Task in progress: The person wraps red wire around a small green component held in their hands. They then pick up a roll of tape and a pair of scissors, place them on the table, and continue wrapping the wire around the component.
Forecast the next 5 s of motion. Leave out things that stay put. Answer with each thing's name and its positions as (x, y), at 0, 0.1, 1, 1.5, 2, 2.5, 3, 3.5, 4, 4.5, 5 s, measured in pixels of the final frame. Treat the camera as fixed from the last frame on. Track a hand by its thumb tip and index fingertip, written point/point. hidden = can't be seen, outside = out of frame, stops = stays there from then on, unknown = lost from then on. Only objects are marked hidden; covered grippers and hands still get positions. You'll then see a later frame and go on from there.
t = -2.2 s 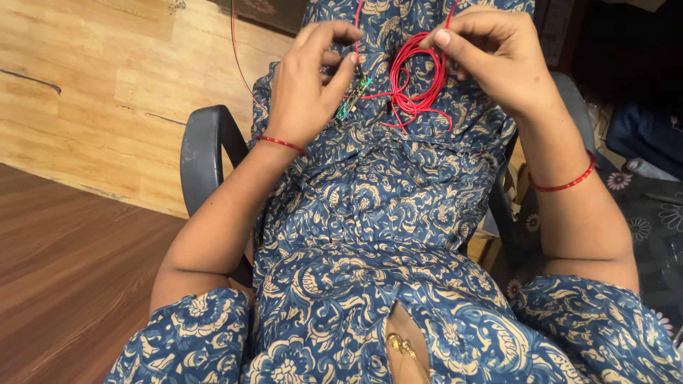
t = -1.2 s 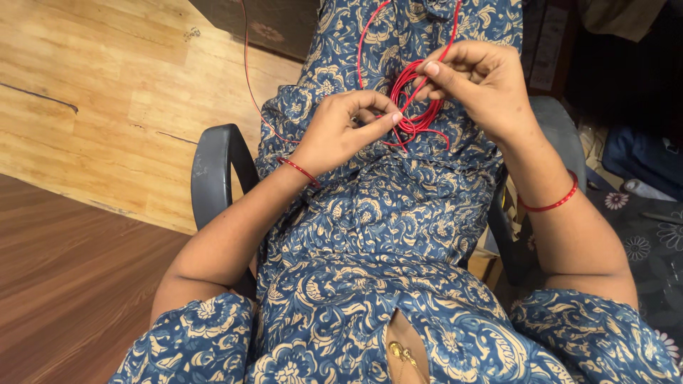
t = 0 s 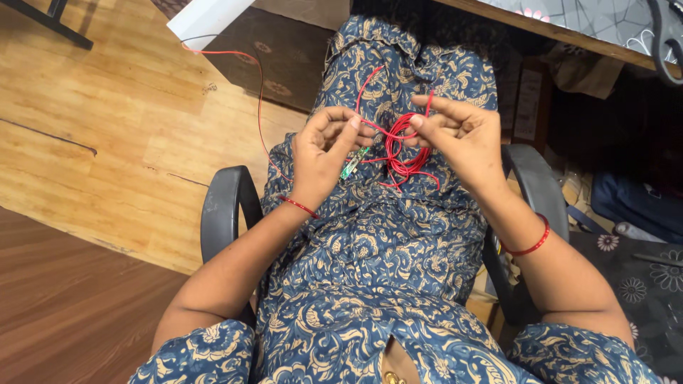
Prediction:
coiled red wire: (407, 146) (406, 139) (419, 124) (434, 154) (461, 194) (488, 209) (501, 206) (525, 196) (528, 182) (532, 182) (517, 168)
small green circuit board: (353, 163) (353, 163) hidden hidden hidden hidden hidden hidden (483, 192) (489, 179) (510, 147)
left hand: (354, 122)/(359, 119) (353, 116)/(359, 113) (394, 118)/(394, 100) (404, 146)/(409, 127) (436, 181)/(439, 176) (464, 193)/(465, 185) (477, 187)/(472, 183) (502, 183)/(498, 177) (498, 172)/(495, 164) (500, 159)/(495, 153) (486, 124)/(481, 113)
right hand: (418, 122)/(415, 100) (410, 123)/(405, 102) (411, 131)/(405, 110) (430, 154)/(425, 138) (460, 190)/(456, 179) (491, 194)/(490, 187) (494, 201)/(488, 188) (527, 175)/(518, 175) (506, 174)/(507, 162) (528, 151)/(521, 138) (497, 116)/(493, 105)

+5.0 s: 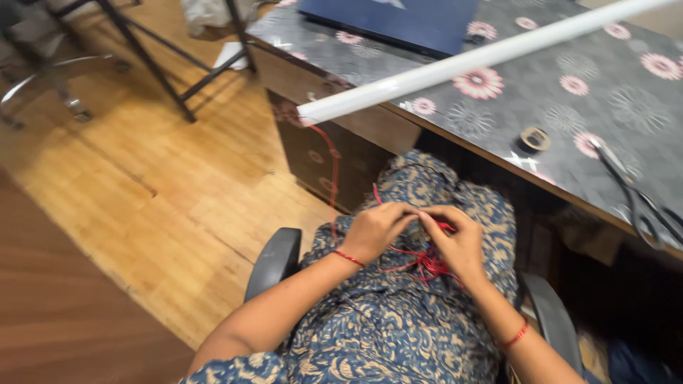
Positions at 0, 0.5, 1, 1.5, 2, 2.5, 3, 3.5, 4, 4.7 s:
coiled red wire: (433, 256) (452, 242) (452, 235) (441, 234) (430, 227) (417, 231) (414, 238) (417, 231) stops
small green circuit board: (430, 241) (442, 217) (442, 214) hidden hidden hidden hidden hidden hidden hidden
left hand: (413, 220)/(411, 213) (437, 199)/(433, 196) (432, 192)/(431, 187) (418, 193)/(419, 193) (408, 190)/(411, 190) (400, 188)/(401, 191) (396, 196)/(397, 198) (396, 192)/(397, 192) stops
right hand: (424, 219)/(423, 212) (448, 203)/(445, 196) (443, 198)/(444, 190) (429, 198)/(431, 194) (419, 191)/(422, 188) (407, 193)/(410, 187) (404, 199)/(407, 194) (404, 193)/(406, 188) (404, 194)/(404, 189) (408, 200)/(412, 194)

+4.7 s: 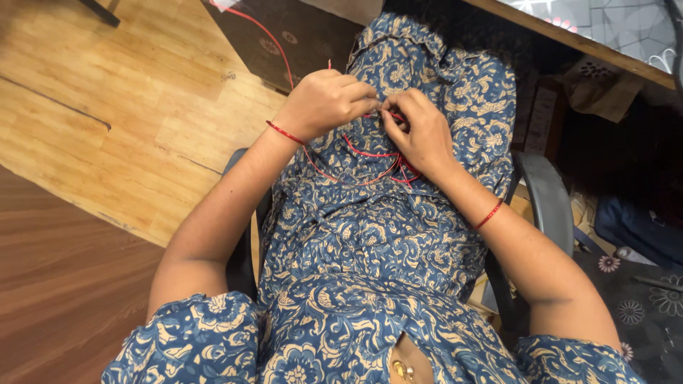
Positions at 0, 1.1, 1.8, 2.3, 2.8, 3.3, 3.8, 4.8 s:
coiled red wire: (404, 158) (407, 169) (392, 175) (388, 176) (386, 165) (379, 158) (395, 135) (355, 177)
left hand: (367, 108)/(369, 105) (374, 122)/(372, 115) (359, 131)/(358, 120) (361, 132)/(359, 127) (355, 127)/(350, 121) (348, 114)/(344, 109) (341, 124)/(340, 121) (331, 137)/(331, 132)
right hand: (384, 116)/(388, 107) (383, 123)/(390, 118) (370, 133)/(375, 130) (369, 133)/(376, 130) (368, 125)/(373, 121) (359, 117)/(362, 113) (356, 132)/(355, 122) (354, 143)/(351, 134)

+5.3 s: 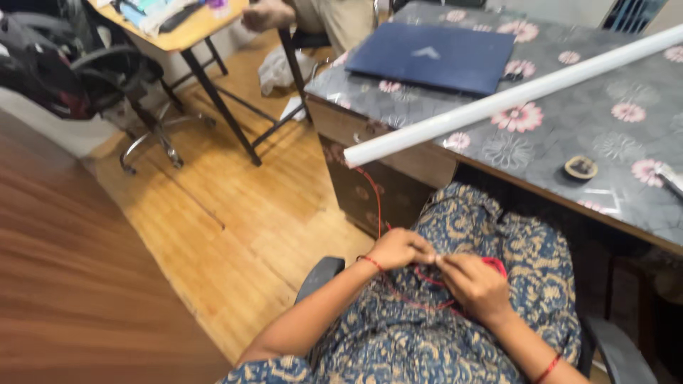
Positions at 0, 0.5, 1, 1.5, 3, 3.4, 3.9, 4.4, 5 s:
coiled red wire: (454, 286) (436, 287) (425, 286) (421, 267) (436, 278) (451, 280) (450, 282) (434, 288) (426, 290)
small green circuit board: hidden hidden hidden hidden (427, 254) (443, 255) (437, 255) (427, 261) (416, 267)
left hand: (436, 261)/(438, 256) (418, 243)/(419, 231) (408, 239)/(411, 235) (392, 218)/(397, 211) (414, 239)/(413, 230) (429, 233)/(428, 224) (427, 239)/(427, 228) (416, 250)/(417, 241) (410, 249)/(411, 241)
right hand: (445, 271)/(442, 261) (431, 249)/(429, 241) (421, 249)/(421, 241) (420, 225)/(420, 217) (433, 238)/(435, 233) (446, 243)/(447, 237) (444, 247)/(445, 239) (427, 255)/(431, 249) (418, 256)/(422, 250)

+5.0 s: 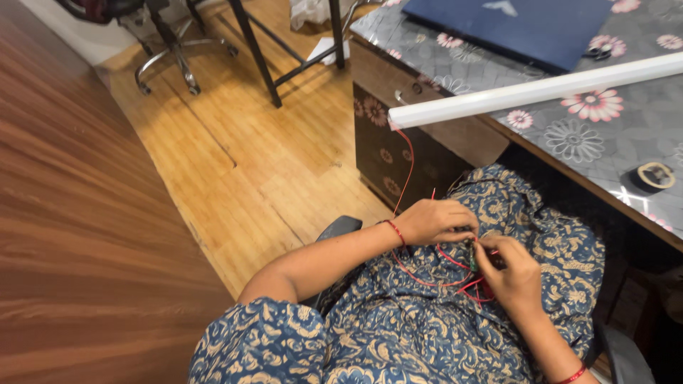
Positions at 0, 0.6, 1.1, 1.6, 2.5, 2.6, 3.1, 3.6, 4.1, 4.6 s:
coiled red wire: (480, 284) (491, 283) (495, 288) (495, 283) (492, 281) (492, 281) (484, 285) (484, 290) (484, 292) (481, 297)
small green circuit board: (473, 258) (480, 253) (486, 260) (489, 260) (484, 252) (485, 252) (478, 256) (473, 261) (474, 262) hidden
left hand: (471, 238)/(473, 229) (481, 231)/(481, 224) (479, 238)/(486, 228) (483, 236)/(482, 229) (472, 223)/(472, 214) (474, 228)/(475, 216) (469, 231)/(468, 226) (469, 238)/(468, 231) (473, 241)/(474, 232) (470, 249)/(469, 238)
right hand: (478, 247)/(484, 242) (489, 241)/(489, 232) (492, 243)/(491, 238) (488, 242)/(491, 235) (486, 237)/(488, 231) (487, 237)/(489, 231) (479, 240)/(481, 232) (477, 249)/(480, 240) stops

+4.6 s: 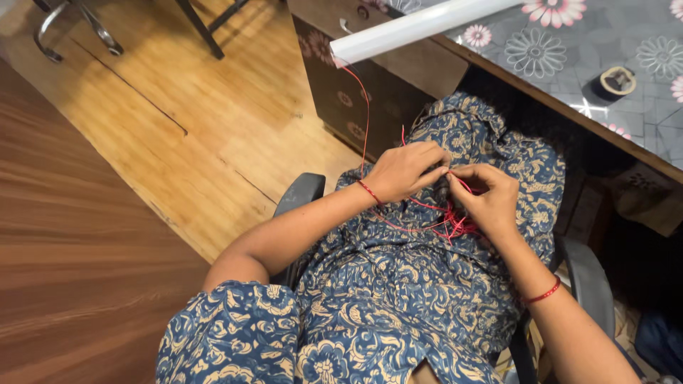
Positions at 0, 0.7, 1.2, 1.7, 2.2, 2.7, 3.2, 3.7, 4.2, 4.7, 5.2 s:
small green circuit board: hidden hidden hidden hidden hidden hidden hidden hidden (431, 209) (415, 221) (417, 220)
left hand: (444, 173)/(443, 163) (433, 185)/(431, 178) (443, 182)/(439, 177) (443, 178)/(441, 170) (437, 181)/(438, 175) (433, 180)/(432, 176) (434, 183)/(439, 175) (434, 173)/(434, 169) (430, 184)/(434, 186) (425, 206)/(426, 203) (429, 204)/(429, 203)
right hand: (451, 178)/(455, 172) (441, 186)/(446, 181) (448, 186)/(455, 184) (451, 181)/(456, 175) (447, 186)/(447, 179) (441, 188)/(445, 181) (448, 184)/(452, 176) (445, 187)/(450, 175) (450, 192)/(451, 185) (449, 207)/(443, 198) (448, 206)/(447, 198)

